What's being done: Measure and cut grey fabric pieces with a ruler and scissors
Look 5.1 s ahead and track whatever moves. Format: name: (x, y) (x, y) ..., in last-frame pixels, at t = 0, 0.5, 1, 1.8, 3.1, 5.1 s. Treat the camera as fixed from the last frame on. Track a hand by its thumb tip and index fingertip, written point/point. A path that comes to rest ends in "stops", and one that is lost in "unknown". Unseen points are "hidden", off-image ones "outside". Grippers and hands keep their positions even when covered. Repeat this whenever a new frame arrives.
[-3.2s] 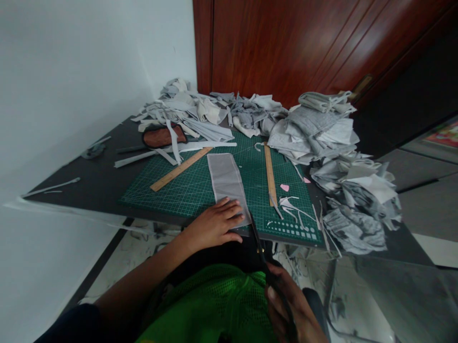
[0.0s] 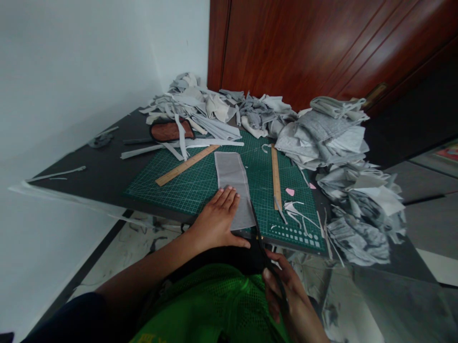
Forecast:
black scissors: (263, 250) (263, 250) (263, 249) (262, 257) (261, 265) (267, 273)
grey rectangular fabric piece: (235, 187) (234, 187) (235, 186) (236, 196) stops
left hand: (248, 249)/(239, 197) (249, 250)/(239, 197) (249, 250)/(239, 197) (234, 242)/(244, 219) (235, 235)/(242, 222) (238, 233)/(241, 223)
right hand: (265, 269)/(263, 254) (265, 268)/(262, 254) (265, 267)/(263, 254) (270, 281)/(263, 268) (265, 291)/(257, 274) (291, 317)/(272, 299)

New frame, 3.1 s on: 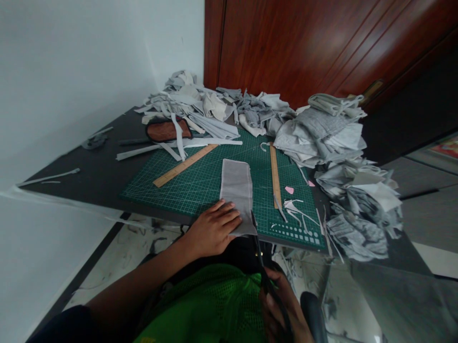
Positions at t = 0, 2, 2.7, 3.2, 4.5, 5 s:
black scissors: (262, 265) (269, 272) (264, 271) (259, 265) stops
left hand: (235, 235)/(242, 222) (238, 233)/(241, 223) (237, 233)/(242, 224) (236, 233)/(243, 223) (238, 235)/(245, 226) (235, 215)/(239, 200)
right hand: (267, 290)/(258, 273) (293, 317)/(274, 298) (281, 304)/(272, 286) (265, 288)/(256, 276) (261, 282)/(256, 269) (261, 283)/(255, 271)

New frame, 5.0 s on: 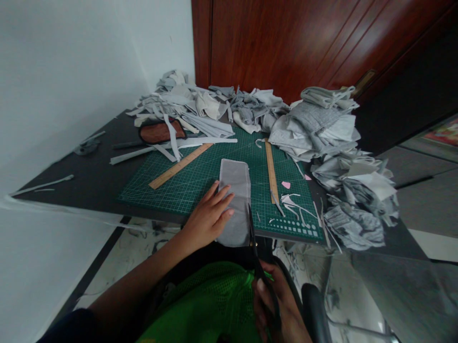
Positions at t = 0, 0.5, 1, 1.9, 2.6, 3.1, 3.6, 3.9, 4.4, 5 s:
black scissors: (256, 258) (254, 260) (254, 260) (254, 259) (255, 260) (256, 249) (257, 247) (259, 245) (257, 247) (255, 248)
left hand: (232, 213)/(236, 197) (236, 220)/(236, 200) (237, 224)/(235, 201) (244, 236)/(235, 201) (245, 240)/(235, 202) (237, 206)/(229, 182) (247, 238)/(236, 197) (244, 233)/(236, 195) (244, 248)/(238, 200) (244, 249)/(238, 201)
right hand: (259, 277)/(254, 266) (255, 279)/(251, 268) (256, 279)/(252, 268) (254, 279)/(252, 268) (259, 280)/(253, 270) (262, 265)/(255, 256) (261, 264)/(258, 256) (267, 263)/(262, 253) (262, 266)/(258, 256) (260, 267)/(255, 259)

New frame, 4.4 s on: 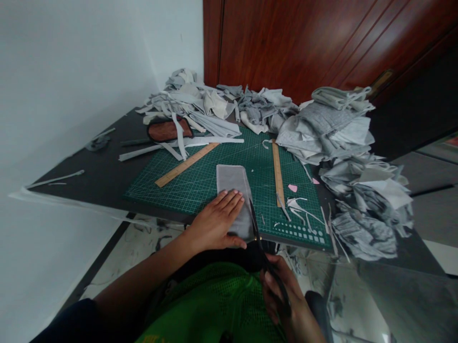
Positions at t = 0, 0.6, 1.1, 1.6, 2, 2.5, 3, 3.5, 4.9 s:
black scissors: (261, 251) (260, 251) (261, 254) (261, 254) (261, 255) (261, 255) (261, 254) (257, 239) (257, 241)
right hand: (266, 271)/(262, 260) (264, 272)/(259, 262) (266, 275)/(260, 265) (264, 275)/(260, 266) (262, 276)/(259, 266) (262, 276)/(259, 266) (269, 273)/(262, 265) (259, 253)/(258, 245) (256, 257)/(258, 247)

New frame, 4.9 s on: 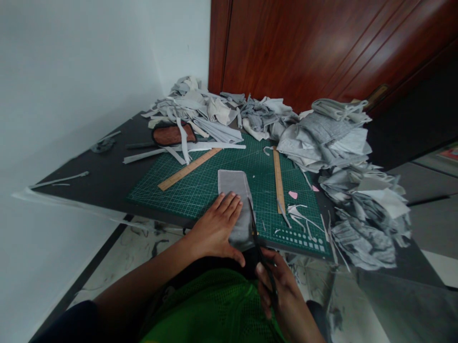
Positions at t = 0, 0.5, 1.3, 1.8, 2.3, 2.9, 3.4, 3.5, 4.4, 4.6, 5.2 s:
grey rectangular fabric piece: (236, 211) (235, 212) (233, 216) (233, 216) (232, 216) (233, 216) (233, 216) (233, 216) (233, 216) (232, 216) (233, 219)
left hand: (248, 264)/(244, 206) (247, 267)/(245, 210) (250, 234)/(237, 196) (251, 239)/(238, 197) (245, 222)/(237, 199) (241, 216)/(235, 188) (241, 216)/(235, 188) unknown

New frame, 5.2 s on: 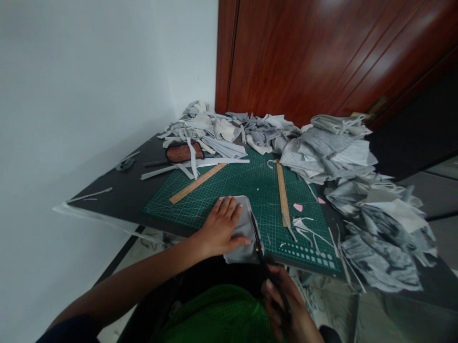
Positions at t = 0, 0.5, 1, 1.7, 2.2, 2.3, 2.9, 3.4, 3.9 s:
black scissors: (262, 261) (261, 256) (259, 252) (259, 252) (259, 252) (258, 252) (258, 250) (258, 246) (257, 244)
left hand: (250, 243)/(241, 207) (248, 233)/(245, 203) stops
right hand: (268, 276)/(264, 271) (266, 270)/(264, 265) (260, 267)/(260, 261) (259, 266)/(260, 260) (260, 267)/(260, 261) (259, 267)/(260, 261) (258, 267)/(258, 260) (262, 258)/(260, 256) (254, 253)/(257, 249)

